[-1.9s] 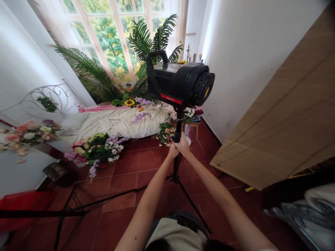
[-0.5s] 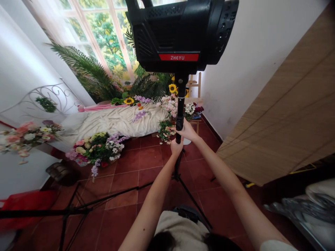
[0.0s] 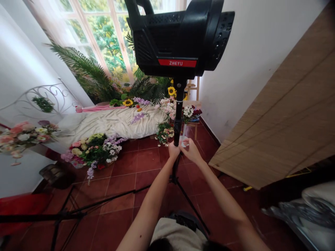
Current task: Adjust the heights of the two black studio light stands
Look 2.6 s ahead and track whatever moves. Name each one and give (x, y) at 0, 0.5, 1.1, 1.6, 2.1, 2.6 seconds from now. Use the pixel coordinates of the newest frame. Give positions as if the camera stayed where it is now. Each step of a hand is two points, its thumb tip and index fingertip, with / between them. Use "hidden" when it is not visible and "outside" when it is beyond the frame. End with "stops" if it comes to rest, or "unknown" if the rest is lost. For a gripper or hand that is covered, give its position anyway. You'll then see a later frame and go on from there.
right hand: (180, 146)/(183, 142) (182, 150)/(183, 149) (183, 151)/(182, 157) (182, 152)/(181, 157) (181, 154)/(186, 155) (182, 153)/(185, 154)

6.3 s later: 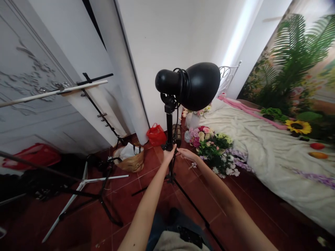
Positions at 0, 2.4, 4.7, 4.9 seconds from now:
right hand: (176, 148)/(176, 152) (172, 148)/(174, 153) (176, 141)/(176, 146) (177, 144)/(177, 148)

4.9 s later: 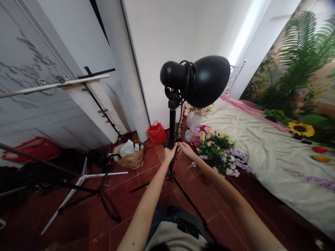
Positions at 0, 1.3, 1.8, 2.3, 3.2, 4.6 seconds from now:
black dome lamp on stand: (172, 122) (175, 111) (177, 92) (174, 93) (173, 95) (173, 96)
left hand: (178, 144)/(176, 143) (176, 152)/(174, 147) (177, 148)/(175, 147) stops
right hand: (178, 141)/(179, 146) (166, 140)/(167, 140) (166, 125)/(167, 127) (165, 126)/(167, 128) (180, 148)/(179, 148) (178, 146)/(177, 146)

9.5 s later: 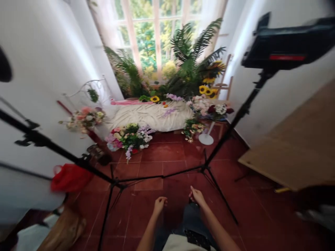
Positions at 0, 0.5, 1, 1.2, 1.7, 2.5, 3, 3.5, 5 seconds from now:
black ZHEYU studio light on stand: (245, 109) (245, 109) (247, 92) (244, 91) (241, 92) (243, 92) (254, 89) (250, 88) (241, 107)
left hand: (168, 196)/(167, 200) (209, 156)/(207, 159) (245, 121)/(241, 121) (245, 120)/(240, 124) (237, 121)/(236, 125) (238, 121)/(237, 124) unknown
right hand: (190, 185)/(192, 194) (232, 154)/(233, 157) (241, 131)/(242, 132) (240, 131)/(242, 131) (238, 131)/(237, 132) (243, 135)/(240, 132) (247, 120)/(255, 114) (245, 105)/(248, 100) (242, 127)/(242, 124)

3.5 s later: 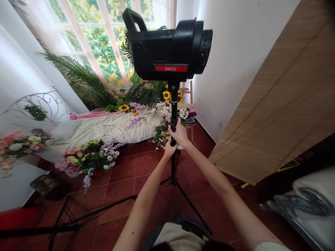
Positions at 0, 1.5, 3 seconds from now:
black ZHEYU studio light on stand: (174, 105) (174, 125) (174, 124)
right hand: (170, 126)/(174, 118) (177, 148)/(178, 144) (179, 153)/(178, 153)

